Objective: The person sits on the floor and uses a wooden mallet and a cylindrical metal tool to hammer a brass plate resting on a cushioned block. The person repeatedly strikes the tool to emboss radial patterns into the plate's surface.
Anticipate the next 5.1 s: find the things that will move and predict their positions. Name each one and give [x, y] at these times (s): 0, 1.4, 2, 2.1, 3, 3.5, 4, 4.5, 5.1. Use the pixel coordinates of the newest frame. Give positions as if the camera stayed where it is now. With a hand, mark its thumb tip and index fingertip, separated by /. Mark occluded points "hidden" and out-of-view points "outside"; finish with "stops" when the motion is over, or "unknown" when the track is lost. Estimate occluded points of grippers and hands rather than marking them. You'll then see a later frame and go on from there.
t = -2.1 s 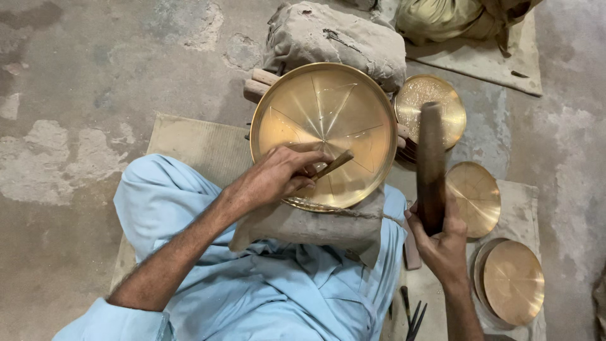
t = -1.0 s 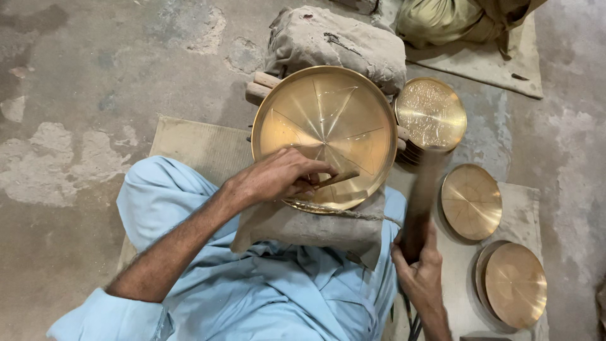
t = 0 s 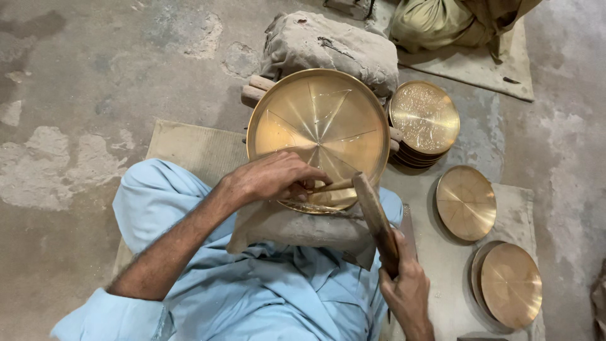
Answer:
wooden mallet: [381, 232] [432, 146] [435, 132] [441, 143] [450, 115] [438, 96] [432, 89] [423, 96] [435, 110]
cylindrical metal chisel: [330, 187] [338, 134] [337, 133] [337, 133] [333, 134] [329, 133] [324, 133] [320, 134] [314, 135]
left hand: [301, 191]/[329, 179] [327, 153]/[337, 121] [326, 151]/[337, 120] [328, 154]/[337, 122] [327, 157]/[332, 121] [324, 155]/[326, 120] [323, 155]/[320, 122] [322, 156]/[316, 125] [320, 155]/[310, 128]
right hand: [386, 269]/[397, 231] [437, 183]/[449, 141] [446, 175]/[450, 122] [451, 168]/[442, 122] [441, 158]/[458, 105] [433, 138]/[447, 80] [442, 125]/[446, 70] [440, 118]/[424, 72] [434, 132]/[402, 95]

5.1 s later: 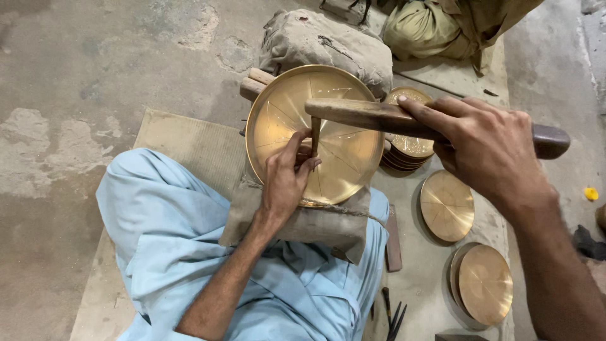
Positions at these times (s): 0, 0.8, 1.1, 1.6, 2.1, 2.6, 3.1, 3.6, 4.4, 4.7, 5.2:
wooden mallet: [436, 124] [424, 110] [437, 123] [427, 126] [422, 122] [398, 103] [423, 127] [426, 133] [425, 159] [445, 184] [431, 187]
cylindrical metal chisel: [315, 138] [315, 140] [315, 141] [312, 145] [308, 148] [307, 151] [306, 154] [307, 157] [313, 138] [342, 149] [349, 157]
left hand: [319, 159]/[313, 131] [318, 161]/[313, 132] [320, 160]/[312, 132] [319, 162]/[309, 136] [317, 162]/[306, 139] [318, 164]/[302, 143] [320, 168]/[300, 140] [321, 167]/[302, 146] [323, 159]/[305, 122] [337, 170]/[348, 136] [337, 175]/[354, 142]
right hand: [432, 145]/[406, 107] [436, 134]/[422, 86] [437, 133]/[404, 104] [426, 137]/[391, 108] [427, 141]/[398, 101] [421, 135]/[407, 81] [427, 136]/[392, 109] [414, 142]/[378, 116] [424, 192]/[446, 162] [428, 210]/[456, 186] [423, 214]/[445, 180]

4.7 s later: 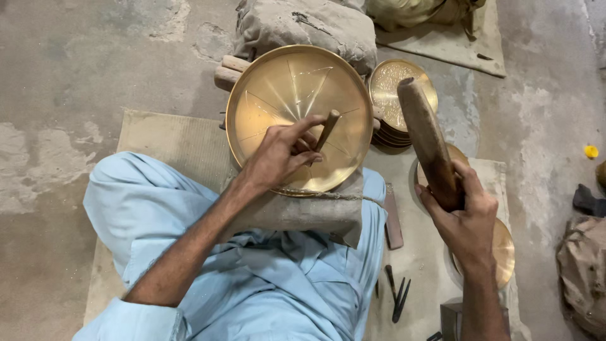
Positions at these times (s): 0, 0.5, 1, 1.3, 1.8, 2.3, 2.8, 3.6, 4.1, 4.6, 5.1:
wooden mallet: [434, 159] [420, 163] [437, 150] [415, 167] [412, 173] [420, 169] [405, 185] [391, 205] [401, 211] [400, 220] [398, 215]
cylindrical metal chisel: [325, 134] [333, 140] [336, 144] [338, 146] [341, 152] [340, 154] [343, 163] [341, 170] [338, 175] [335, 177] [333, 178]
left hand: [322, 155]/[330, 119] [323, 160]/[337, 125] [320, 162]/[337, 132] [320, 165]/[339, 134] [321, 166]/[342, 139] [319, 169]/[344, 141] [321, 174]/[344, 153] [318, 177]/[344, 160] [317, 175]/[343, 163] [313, 185]/[338, 170] [311, 185]/[338, 169]
right hand: [418, 187]/[445, 160] [414, 191]/[433, 154] [429, 183]/[452, 144] [419, 191]/[423, 153] [412, 204]/[422, 161] [403, 205]/[436, 172] [400, 213]/[412, 187] [387, 227]/[399, 205] [376, 230]/[389, 218] [370, 234]/[384, 221] [372, 227]/[385, 220]

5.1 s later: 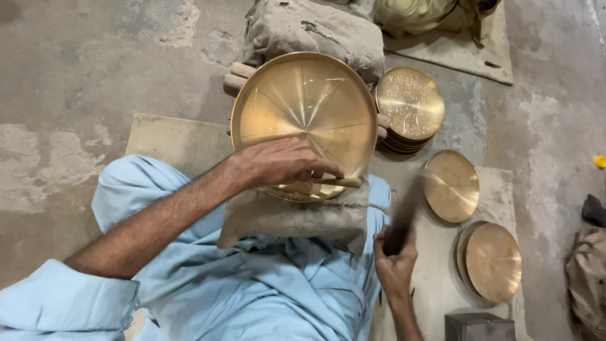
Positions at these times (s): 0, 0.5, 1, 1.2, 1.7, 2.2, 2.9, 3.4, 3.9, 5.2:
wooden mallet: [403, 220] [391, 154] [400, 126] [410, 157] [428, 206] [430, 224] [401, 219] [400, 222] [406, 190] [396, 184]
cylindrical metal chisel: [337, 182] [318, 132] [337, 150] [346, 158] [349, 176] [348, 182] [342, 181] [340, 182] [330, 154] [328, 161]
left hand: [315, 189]/[342, 173] [302, 154]/[320, 119] [319, 168]/[342, 136] [320, 176]/[348, 147] [324, 181]/[352, 167] [324, 189]/[352, 173] [321, 187]/[344, 175] [320, 186]/[343, 176] [310, 171]/[330, 149] [303, 173]/[327, 151]
right hand: [377, 232]/[390, 224] [365, 179]/[376, 169] [371, 152]/[386, 138] [380, 184]/[394, 171] [399, 222]/[414, 208] [400, 229]/[415, 223] [388, 229]/[401, 221] [384, 228]/[395, 224] [388, 214]/[413, 189] [401, 210]/[411, 184]

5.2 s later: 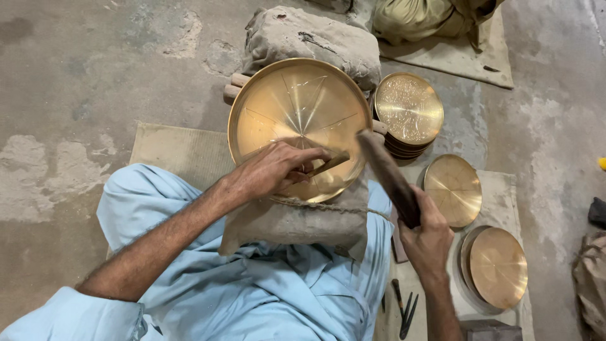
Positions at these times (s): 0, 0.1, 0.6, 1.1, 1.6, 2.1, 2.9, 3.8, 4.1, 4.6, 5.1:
wooden mallet: [397, 188] [435, 190] [425, 197] [409, 199] [390, 200] [382, 205] [379, 212] [394, 232] [430, 244] [420, 215] [416, 176]
cylindrical metal chisel: [328, 166] [327, 166] [328, 170] [325, 170] [321, 172] [320, 172] [318, 175] [318, 183] [290, 121] [319, 123] [332, 133]
left hand: [303, 177]/[327, 155] [305, 179]/[328, 154] [304, 176]/[328, 158] [301, 176]/[325, 159] [297, 180]/[320, 161] [296, 190]/[319, 163] [290, 188]/[319, 166] [289, 188]/[319, 171] [287, 147]/[289, 110] [308, 148]/[318, 109] [313, 150]/[332, 124]
right hand: [402, 214]/[411, 188] [398, 209]/[417, 190] [394, 214]/[410, 196] [387, 217]/[399, 211] [384, 223]/[397, 203] [387, 232]/[395, 206] [382, 238]/[389, 212] [370, 251]/[384, 229] [391, 251]/[408, 241] [383, 233]/[392, 229] [400, 209]/[418, 192]

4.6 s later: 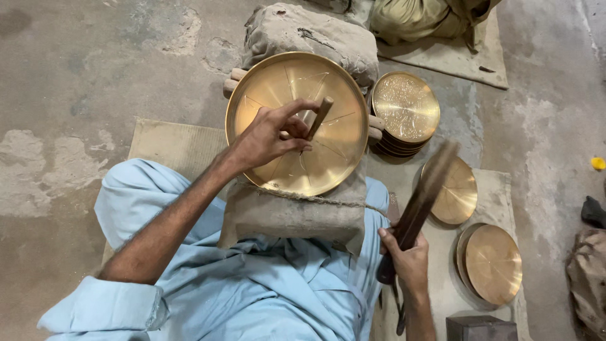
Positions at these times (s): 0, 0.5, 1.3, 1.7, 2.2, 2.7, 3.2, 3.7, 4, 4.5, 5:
wooden mallet: [418, 213] [414, 174] [405, 160] [399, 160] [413, 149] [416, 149] [422, 138] [404, 149] [394, 152] [392, 154] [426, 136]
cylindrical metal chisel: [318, 121] [331, 131] [331, 136] [330, 134] [328, 134] [326, 136] [323, 135] [320, 135] [317, 136] [317, 139] [315, 141]
left hand: [307, 146]/[317, 108] [312, 148]/[331, 123] [311, 152]/[331, 126] [310, 152]/[329, 126] [307, 149]/[328, 126] [306, 153]/[327, 125] [303, 154]/[319, 126] [303, 154]/[318, 123] [300, 155]/[316, 124] [300, 157]/[314, 128] [299, 158]/[313, 129]
right hand: [382, 231]/[390, 227] [398, 206]/[416, 190] [420, 192]/[425, 150] [407, 196]/[411, 146] [408, 185]/[424, 141] [404, 182]/[426, 138] [401, 176]/[430, 133] [405, 178]/[417, 134] [412, 186]/[404, 141] [407, 185]/[401, 142] [405, 174]/[420, 144]

